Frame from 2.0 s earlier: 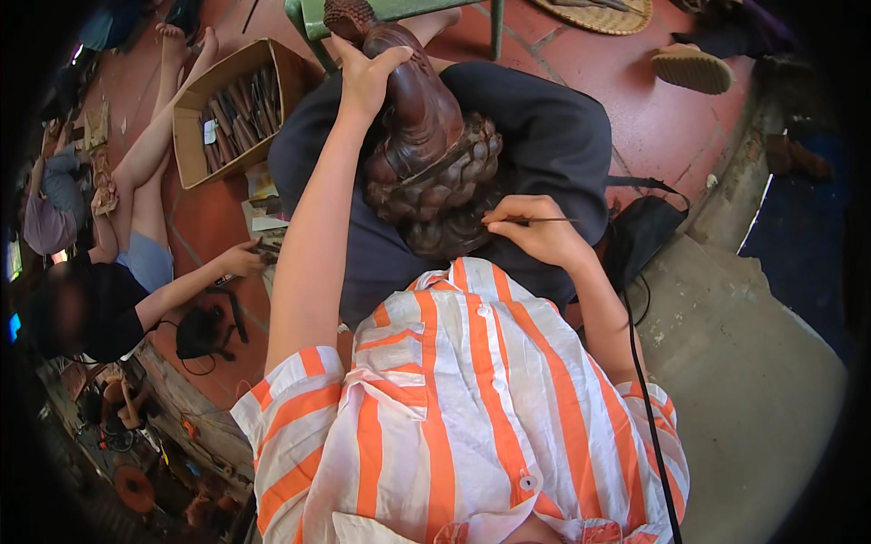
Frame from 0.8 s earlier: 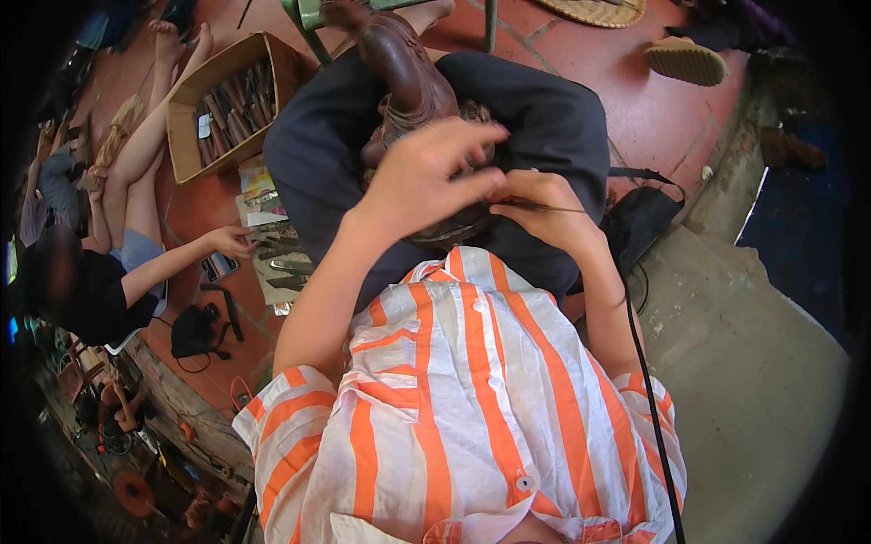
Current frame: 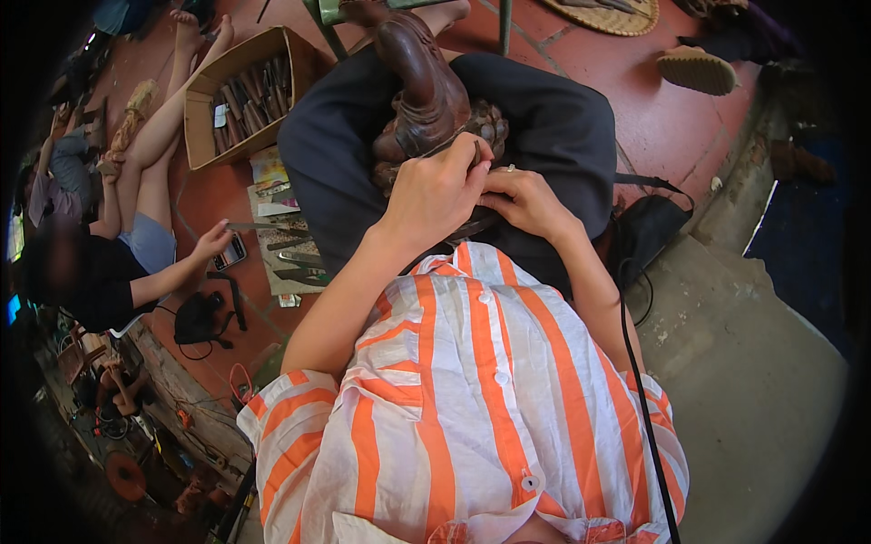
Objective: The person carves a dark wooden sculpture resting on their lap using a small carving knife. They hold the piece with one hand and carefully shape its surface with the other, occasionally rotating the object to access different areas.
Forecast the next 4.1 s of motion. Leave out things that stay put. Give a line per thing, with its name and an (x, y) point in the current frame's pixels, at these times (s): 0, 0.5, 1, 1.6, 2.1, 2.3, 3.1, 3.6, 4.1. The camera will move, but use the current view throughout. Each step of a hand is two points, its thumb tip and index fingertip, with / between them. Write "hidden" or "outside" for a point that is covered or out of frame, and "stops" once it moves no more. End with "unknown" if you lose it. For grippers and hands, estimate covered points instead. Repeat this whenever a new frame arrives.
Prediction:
thin flat metal carving knife: (479, 158) (475, 146) (476, 150) (486, 140) (482, 137) (485, 138) hidden hidden hidden
left hand: (484, 164)/(479, 155) (481, 156)/(469, 150) (479, 159)/(469, 154) (481, 149)/(474, 144) (483, 146)/(476, 141) (484, 146)/(477, 141) (509, 147)/(500, 141) (518, 142)/(511, 131) (525, 138)/(520, 127)

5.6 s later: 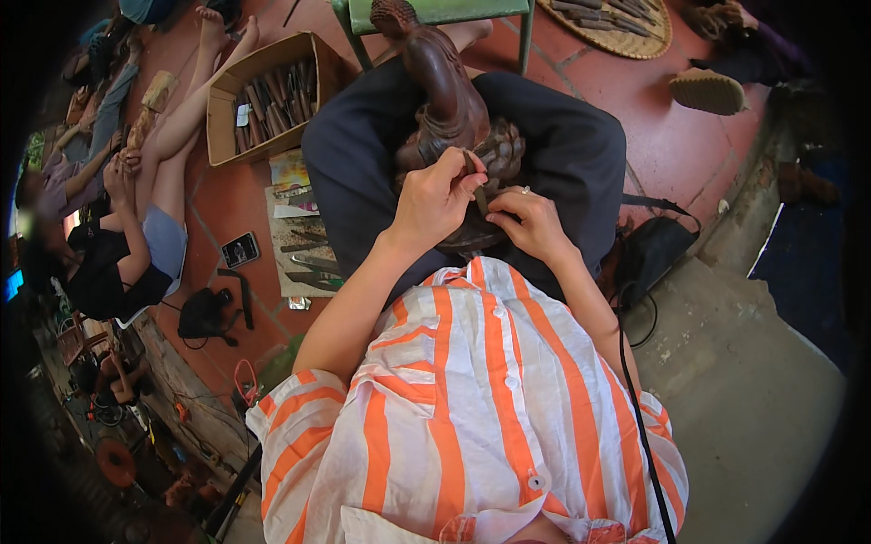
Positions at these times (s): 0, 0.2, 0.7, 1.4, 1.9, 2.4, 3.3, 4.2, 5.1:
dark wooden Buddha statue: (457, 125) (457, 129) (459, 127) (460, 143) stops
thin flat metal carving knife: (476, 185) (472, 186) (470, 186) (645, 216) (552, 218) (563, 215) (561, 207) (562, 210) (561, 200)
left hand: (482, 178)/(467, 176) (475, 174)/(462, 172) (472, 185)/(466, 173) (312, 142)/(293, 134) (337, 139)/(312, 126) stops
right hand: (492, 215)/(493, 206) (489, 211)/(491, 203) (490, 210)/(491, 203) (626, 211)/(630, 207) (513, 220)/(513, 212) (509, 221)/(513, 214) (510, 220)/(510, 211) (510, 220)/(511, 212) (514, 212)/(512, 207)

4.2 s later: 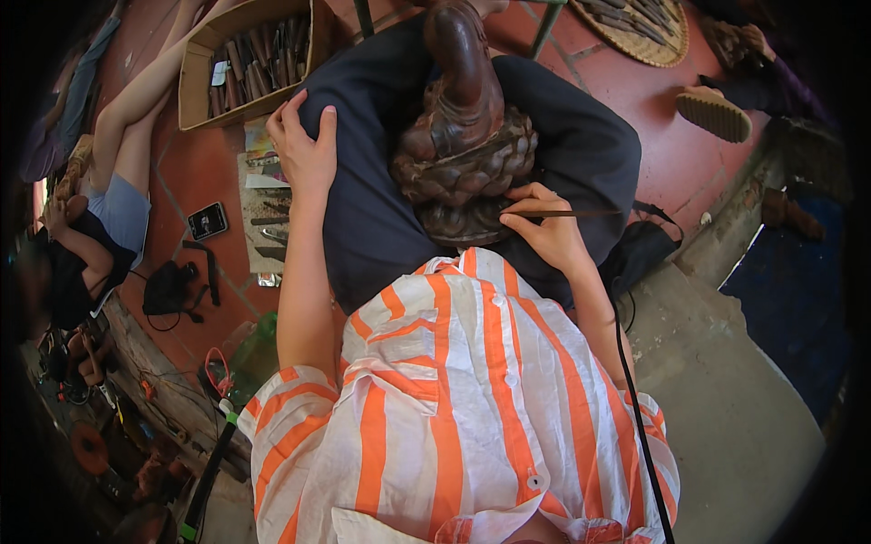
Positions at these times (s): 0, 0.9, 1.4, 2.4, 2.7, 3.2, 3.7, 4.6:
thin flat metal carving knife: (562, 214) (563, 203) (620, 241) (239, 202) (282, 250) hidden hidden hidden
right hand: (507, 217)/(508, 208) (513, 210)/(510, 203) (588, 248)/(577, 267) (633, 195)/(640, 190) (603, 161)/(642, 143) (609, 143)/(641, 129) (604, 124)/(629, 115) (596, 128)/(621, 115)

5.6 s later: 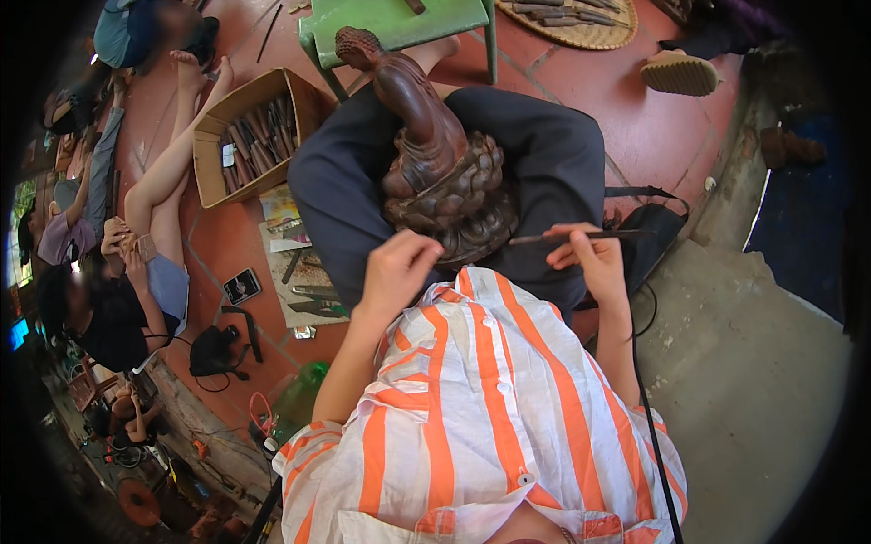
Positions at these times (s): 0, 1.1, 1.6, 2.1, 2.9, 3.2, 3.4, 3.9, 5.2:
dark wooden Buddha statue: (435, 155) (447, 148) (450, 141) (453, 149) stops
dark flat carving knife with brown end: (578, 237) (522, 261) (521, 247) (548, 254) (539, 243) (540, 241) (558, 252) (559, 243) (563, 230)
left hand: (433, 248)/(434, 246) (442, 163)/(409, 137) (452, 159)/(414, 131) (452, 159)/(415, 134) stops
right hand: (574, 228)/(553, 230) (491, 239)/(489, 233) (490, 229)/(496, 227) (505, 235)/(508, 231) (495, 226)/(502, 226) (495, 224)/(503, 224) (508, 233)/(515, 232) (507, 226)/(512, 224) (511, 224)/(514, 230)

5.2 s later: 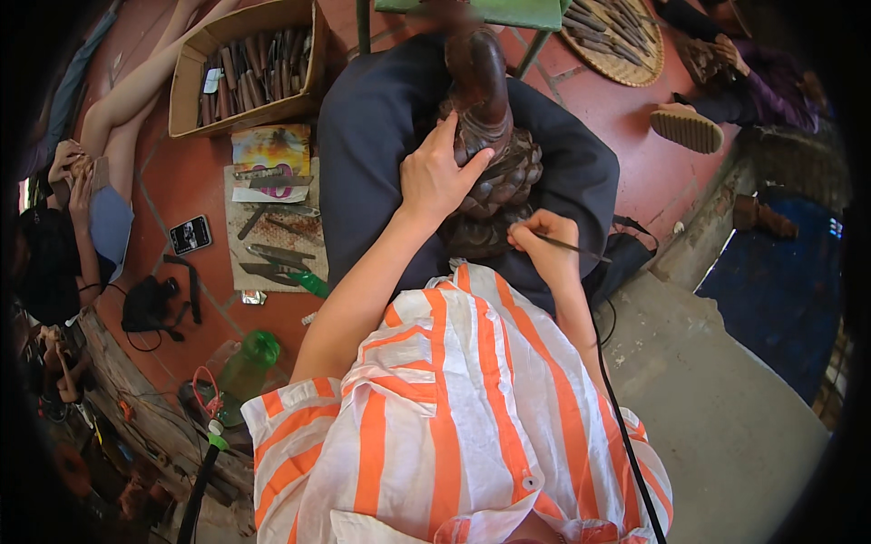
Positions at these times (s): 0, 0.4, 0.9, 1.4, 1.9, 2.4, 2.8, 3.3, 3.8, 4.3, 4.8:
dark flat carving knife with brown end: (563, 245) (573, 246) (560, 238) (574, 244) (567, 244) (565, 239) (560, 233) (573, 237) (575, 244) (640, 282) (612, 276)
left hand: (488, 152)/(453, 114) (487, 151)/(452, 114) (488, 153)/(453, 114) (487, 151)/(451, 114) (488, 152)/(453, 115) (487, 153)/(451, 114) (487, 153)/(452, 114) (486, 153)/(451, 114) (486, 152)/(453, 113) (484, 153)/(452, 113) (479, 50)/outside
right hand: (518, 228)/(518, 233) (522, 228)/(522, 235) (514, 224)/(514, 228) (518, 228)/(519, 230) (518, 229)/(520, 233) (516, 227)/(519, 228) (515, 224)/(519, 228) (522, 227)/(525, 234) (523, 232)/(524, 235) (600, 248)/(600, 246) (573, 244)/(570, 243)

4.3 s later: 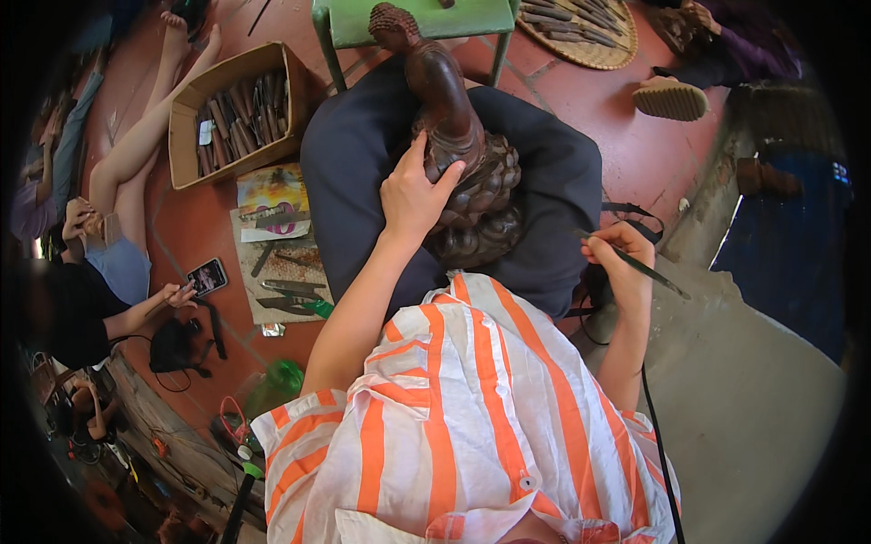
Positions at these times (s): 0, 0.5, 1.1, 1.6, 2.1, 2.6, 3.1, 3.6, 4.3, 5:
dark wooden Buddha statue: (460, 152) (450, 150) (458, 153) (457, 153) (452, 147) (429, 150) (438, 154) stops
dark flat carving knife with brown end: (637, 265) (610, 264) (563, 220) (600, 223) (591, 216) (577, 219) (605, 238) (571, 235) (550, 242) (569, 242)
left hand: (460, 164)/(424, 131) (437, 66)/(396, 24) (467, 47)/(443, 23) (470, 59)/(430, 6) (449, 72)/(386, 62) (415, 77)/(364, 62) (412, 69)/(370, 53) (412, 67)/(369, 54) (418, 66)/(373, 57) (420, 64)/(375, 57)
right hand: (591, 238)/(590, 235) (565, 238)/(562, 237) (562, 202)/(542, 221) (579, 197)/(561, 199) (571, 192)/(553, 194) (554, 193)/(540, 192) (557, 209)/(559, 206) (516, 215)/(523, 210) (504, 216)/(511, 214) (512, 216)/(517, 214)

